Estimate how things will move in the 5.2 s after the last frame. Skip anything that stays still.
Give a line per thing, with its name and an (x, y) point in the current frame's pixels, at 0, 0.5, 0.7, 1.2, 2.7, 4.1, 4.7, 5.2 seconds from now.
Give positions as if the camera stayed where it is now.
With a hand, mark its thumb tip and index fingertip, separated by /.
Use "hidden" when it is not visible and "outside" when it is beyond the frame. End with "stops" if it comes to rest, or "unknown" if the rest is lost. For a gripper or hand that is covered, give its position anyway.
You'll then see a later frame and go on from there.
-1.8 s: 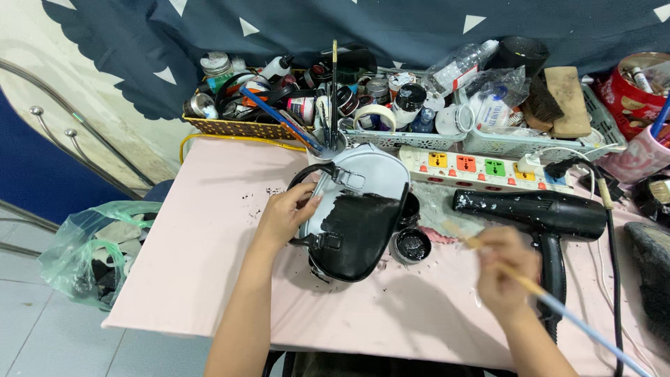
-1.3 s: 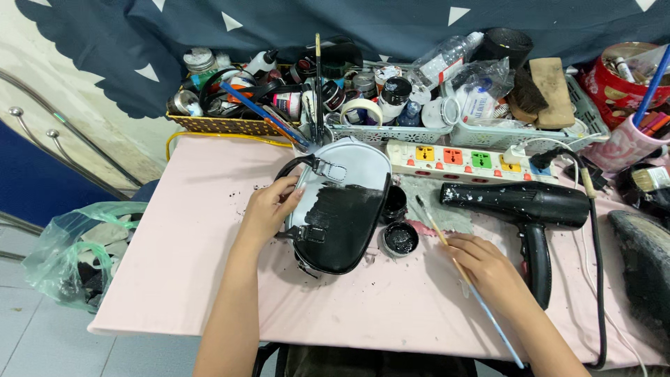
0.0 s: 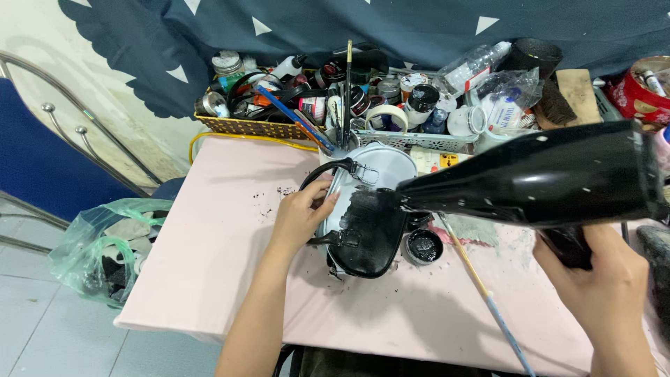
black hair dryer: (550, 183) (533, 189) (534, 200) (540, 198) (524, 205) (555, 216) (544, 244) (561, 241)
right hand: (537, 237)/(563, 217) (520, 238)/(543, 228) (530, 247)/(551, 236) (535, 243)/(559, 232) (525, 249)/(548, 236) (547, 257)/(568, 245) (536, 280)/(560, 264) (532, 268)/(571, 247)

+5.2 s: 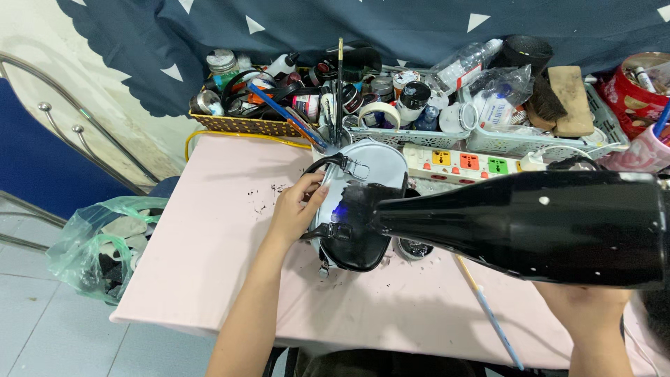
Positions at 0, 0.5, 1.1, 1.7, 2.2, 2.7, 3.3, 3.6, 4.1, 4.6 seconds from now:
pale blue and black handbag: (359, 207) (360, 208) (357, 206) (356, 206) (334, 206) (335, 239) (333, 228) (295, 255) (352, 219) (305, 239)
black hair dryer: (550, 230) (522, 236) (586, 252) (598, 225) (580, 177) (520, 175) (595, 160) (579, 160) (605, 157) (566, 165)
left hand: (326, 189)/(325, 179) (327, 189)/(326, 181) (322, 188)/(324, 180) (321, 190)/(324, 184) (287, 198)/(294, 195) (295, 228)/(302, 228) (288, 217)/(298, 214) (251, 241)/(265, 238) (302, 201)/(312, 201) (263, 223)/(273, 223)
right hand: (524, 258)/(561, 236) (516, 257)/(535, 236) (574, 282)/(597, 262) (572, 251)/(602, 239) (552, 217)/(577, 205) (519, 217)/(538, 194) (571, 213)/(592, 197) (557, 207)/(581, 193) (578, 209)/(600, 195) (553, 212)/(574, 193)

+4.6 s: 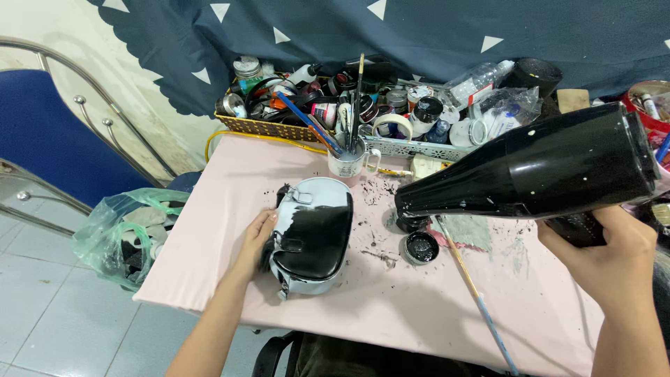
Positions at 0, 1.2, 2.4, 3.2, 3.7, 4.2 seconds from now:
pale blue and black handbag: (312, 235) (352, 237) stops
black hair dryer: (544, 171) (584, 184) (483, 190) stops
wooden paintbrush with light blue end: (475, 290) (475, 290) (501, 260) (383, 98) (410, 96) (436, 128)
left hand: (274, 218)/(283, 219) (314, 218)/(325, 221) (316, 195)/(313, 188) (308, 191)/(306, 180) (327, 182)/(325, 169) (348, 152)/(347, 133)
right hand: (543, 222)/(561, 206) (556, 243)/(567, 244) (500, 276)/(498, 271) (387, 113)/(385, 118) (415, 107)/(398, 112) (430, 140)/(425, 135)

